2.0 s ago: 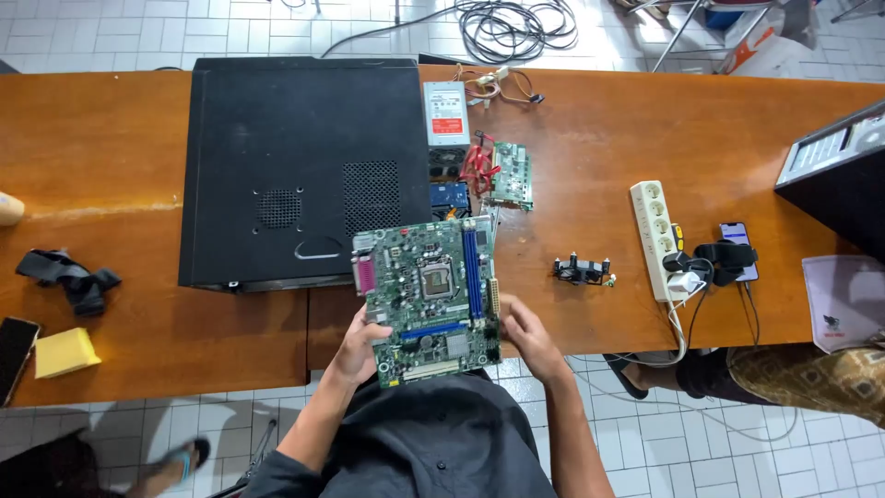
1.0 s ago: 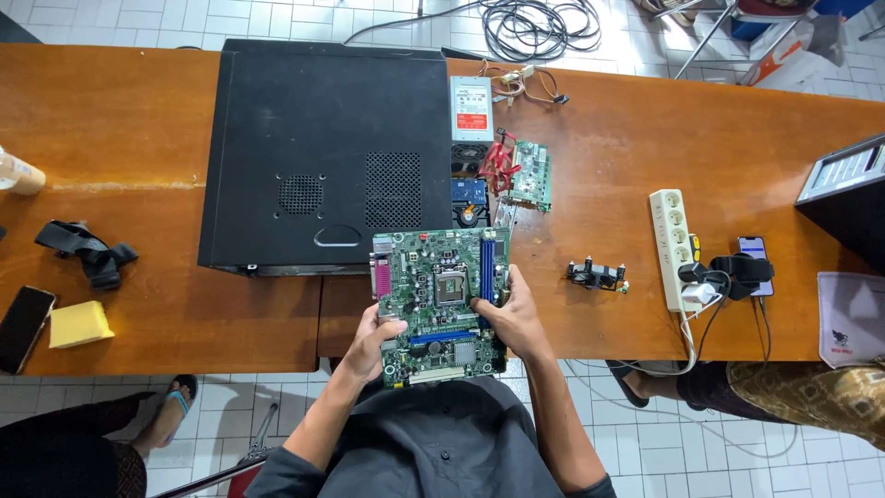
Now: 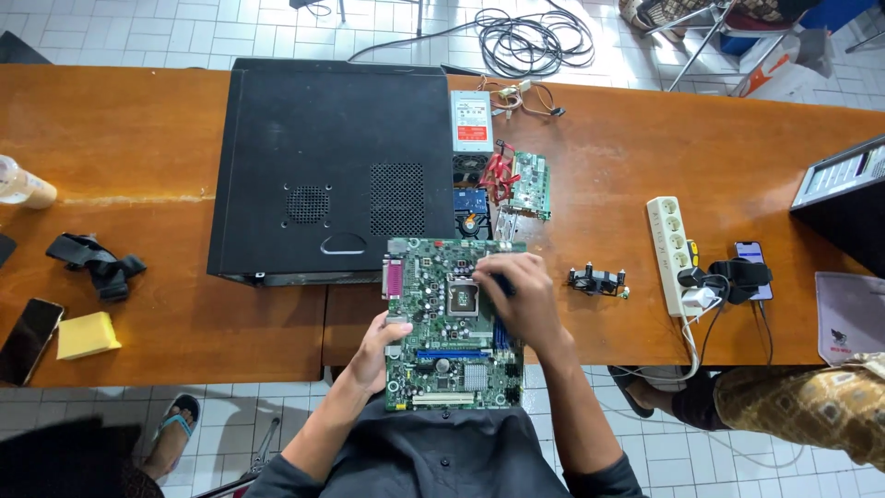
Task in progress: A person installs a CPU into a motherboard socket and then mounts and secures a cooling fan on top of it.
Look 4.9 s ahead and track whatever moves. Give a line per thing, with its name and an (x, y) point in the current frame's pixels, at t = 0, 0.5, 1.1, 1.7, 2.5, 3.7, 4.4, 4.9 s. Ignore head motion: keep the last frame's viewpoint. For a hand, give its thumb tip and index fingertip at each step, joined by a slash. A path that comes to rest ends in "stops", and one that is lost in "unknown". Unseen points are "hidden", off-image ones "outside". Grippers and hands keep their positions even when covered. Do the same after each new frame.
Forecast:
green motherboard: (452, 325) (451, 343) (433, 341) (391, 329) (377, 334) (413, 328) (418, 324) (422, 322)
square CPU chip: hidden hidden (496, 255) (498, 253) hidden (519, 279) (521, 277) (523, 273)
left hand: (399, 328)/(398, 321) (411, 316)/(428, 322) (404, 327)/(408, 323) (343, 326)/(342, 317) (332, 336)/(337, 333) (368, 325)/(367, 320) (366, 325)/(366, 324) (370, 320)/(368, 315)
right hand: (474, 276)/(476, 276) (489, 249)/(479, 246) (434, 298)/(439, 260) (500, 265)/(499, 260) (493, 257)/(495, 242) (531, 287)/(523, 261) (531, 285)/(525, 260) (538, 276)/(525, 256)

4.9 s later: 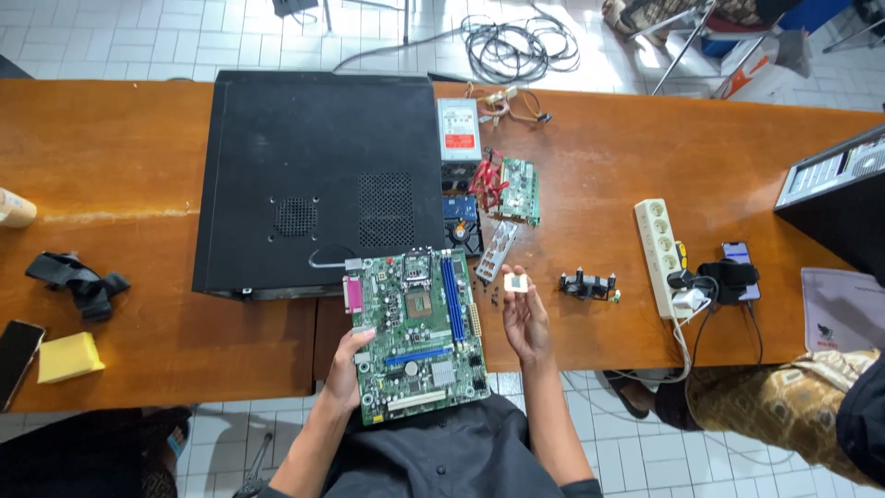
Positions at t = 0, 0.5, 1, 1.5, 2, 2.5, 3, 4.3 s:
green motherboard: (416, 335) (416, 333) (418, 337) (419, 337) (422, 337) (431, 335) (433, 339) (437, 340)
square CPU chip: (516, 284) (513, 285) (513, 290) (520, 293) (532, 290) (508, 294) (438, 316) (448, 310)
left hand: (363, 335)/(361, 329) (366, 334)/(362, 329) (365, 337)/(365, 335) (367, 337)/(367, 336) (368, 337)/(367, 337) (377, 336)/(375, 337) (387, 338)/(387, 337) (414, 340)/(411, 335)
right hand: (531, 286)/(517, 266) (527, 288)/(515, 269) (519, 301)/(513, 273) (530, 304)/(521, 273) (547, 295)/(530, 264) (520, 305)/(503, 271) (440, 327)/(436, 297) (450, 326)/(448, 303)

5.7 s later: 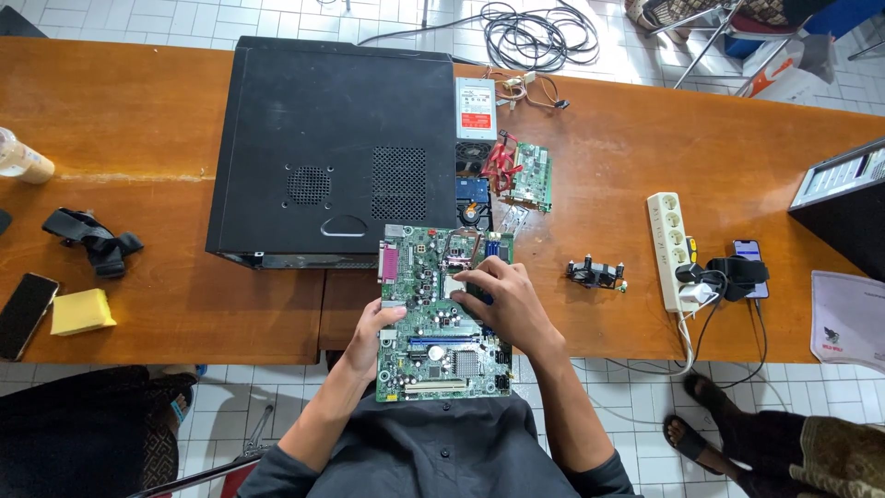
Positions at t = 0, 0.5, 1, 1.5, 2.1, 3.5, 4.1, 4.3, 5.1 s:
green motherboard: (445, 313) (446, 313) (448, 321) (448, 325) (441, 314) (432, 300) (433, 309) (433, 309) (442, 307)
left hand: (405, 309)/(405, 308) (402, 309)/(402, 308) (393, 317)/(396, 314) (400, 316)/(401, 310) (385, 310)/(386, 309) (386, 310)/(373, 304) (376, 314)/(374, 309) (373, 314)/(372, 310) (409, 338)/(396, 334)
right hand: (454, 296)/(455, 280) (454, 295)/(454, 277) (494, 250)/(500, 225) (488, 259)/(484, 249) (473, 305)/(469, 301) (466, 287)/(478, 255) (461, 299)/(478, 257) (459, 296)/(477, 262) (465, 297)/(490, 265)

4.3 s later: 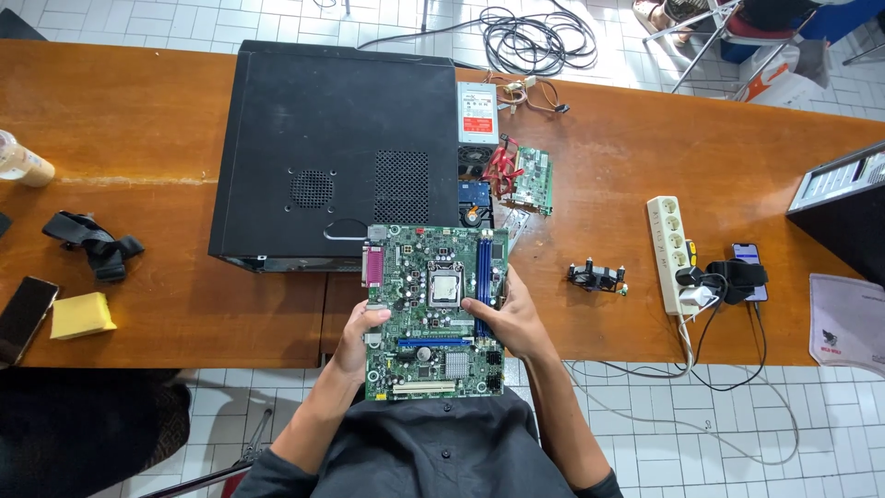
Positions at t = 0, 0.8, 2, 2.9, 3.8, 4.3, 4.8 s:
green motherboard: (436, 313) (445, 310) (453, 313) (449, 316) (442, 288) (432, 271) (420, 269)
square CPU chip: (445, 288) (456, 295) (463, 300) (456, 294) (453, 269) (442, 252) (437, 245)
left hand: (376, 317)/(374, 313) (412, 341)/(399, 337) (420, 333)/(410, 325) (395, 319)/(393, 306) (388, 295)/(385, 288) (381, 275)/(378, 262) (359, 245)/(391, 249)
right hand: (462, 300)/(480, 266) (467, 300)/(493, 268) (473, 308)/(496, 275) (484, 310)/(503, 275) (470, 280)/(497, 255) (468, 262)/(490, 243) (457, 249)/(479, 241)

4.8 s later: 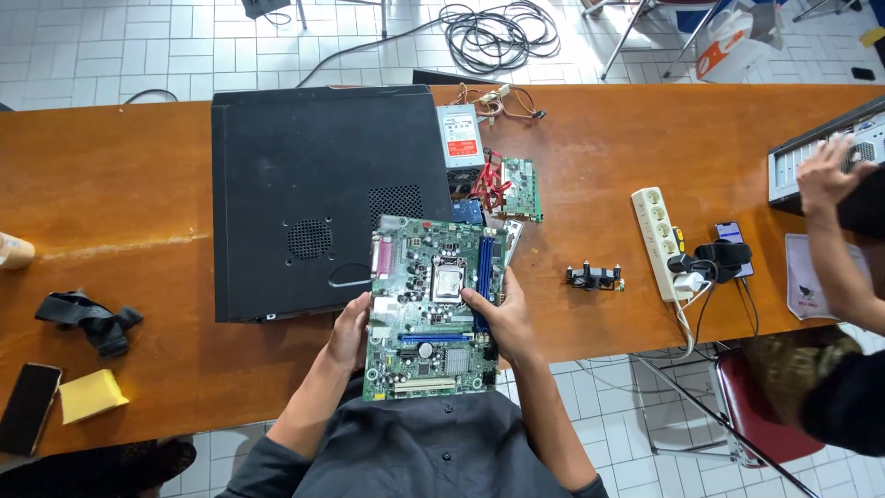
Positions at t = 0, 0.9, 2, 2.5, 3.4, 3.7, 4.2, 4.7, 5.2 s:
green motherboard: (434, 308) (431, 283) (431, 274) (432, 268) (432, 269) (432, 271) (526, 278) (536, 262) (529, 266)
square CPU chip: (448, 282) (437, 256) (437, 249) (439, 246) (437, 246) (436, 246) hidden hidden hidden
left hand: (371, 291)/(401, 288) (363, 274)/(384, 267) (362, 282)/(380, 276) (365, 291)/(372, 279) (383, 295)/(384, 281) (380, 285)/(383, 268) (411, 257)/(450, 235) (380, 242)/(395, 233) (378, 248)/(392, 236)
right hand: (470, 288)/(489, 275) (462, 258)/(495, 239) (474, 247)/(487, 236) (480, 249)/(492, 235) (462, 253)/(487, 213) (478, 250)/(495, 216) (474, 239)/(453, 243) (480, 246)/(461, 244) (484, 251)/(455, 251)

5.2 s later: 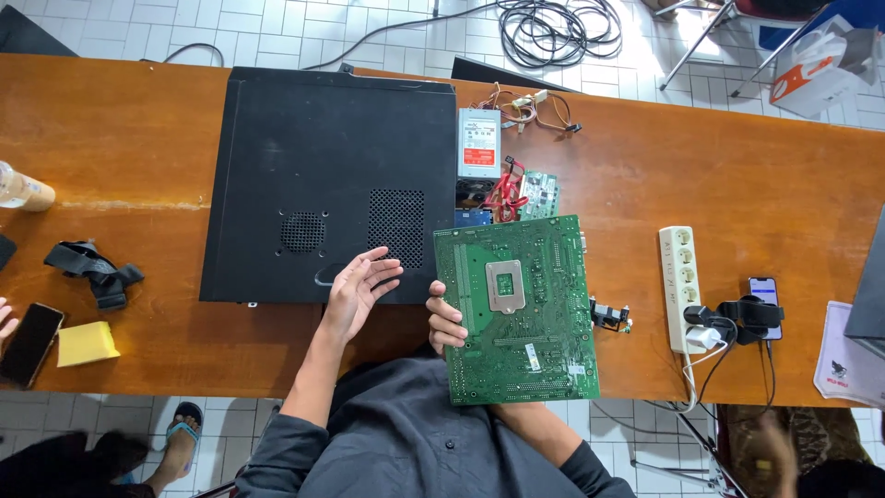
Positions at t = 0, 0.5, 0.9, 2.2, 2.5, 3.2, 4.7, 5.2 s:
green motherboard: (516, 311) (516, 312) (509, 311) (482, 306) (424, 305) (397, 291) (390, 280) (391, 279)
square CPU chip: hidden hidden hidden hidden (441, 280) (403, 262) (396, 252) (396, 250)
CPU cooling fan with heatsink: (610, 317) (610, 317) (610, 317) (610, 317) (610, 317) (610, 317) (589, 300) (544, 276)
left hand: (366, 260)/(385, 248) (368, 261)/(385, 248) (370, 260)/(385, 248) (383, 297)/(431, 260) (367, 296)/(394, 278) (326, 277)/(366, 262) (327, 265)/(357, 261) (324, 262)/(358, 256)
right hand: (472, 286)/(440, 283) (470, 287)/(441, 284) (449, 291)/(430, 285) (456, 286)/(453, 288) (457, 272)/(459, 281) (491, 275)/(477, 275) (557, 297)/(615, 290) (569, 275)/(550, 254)

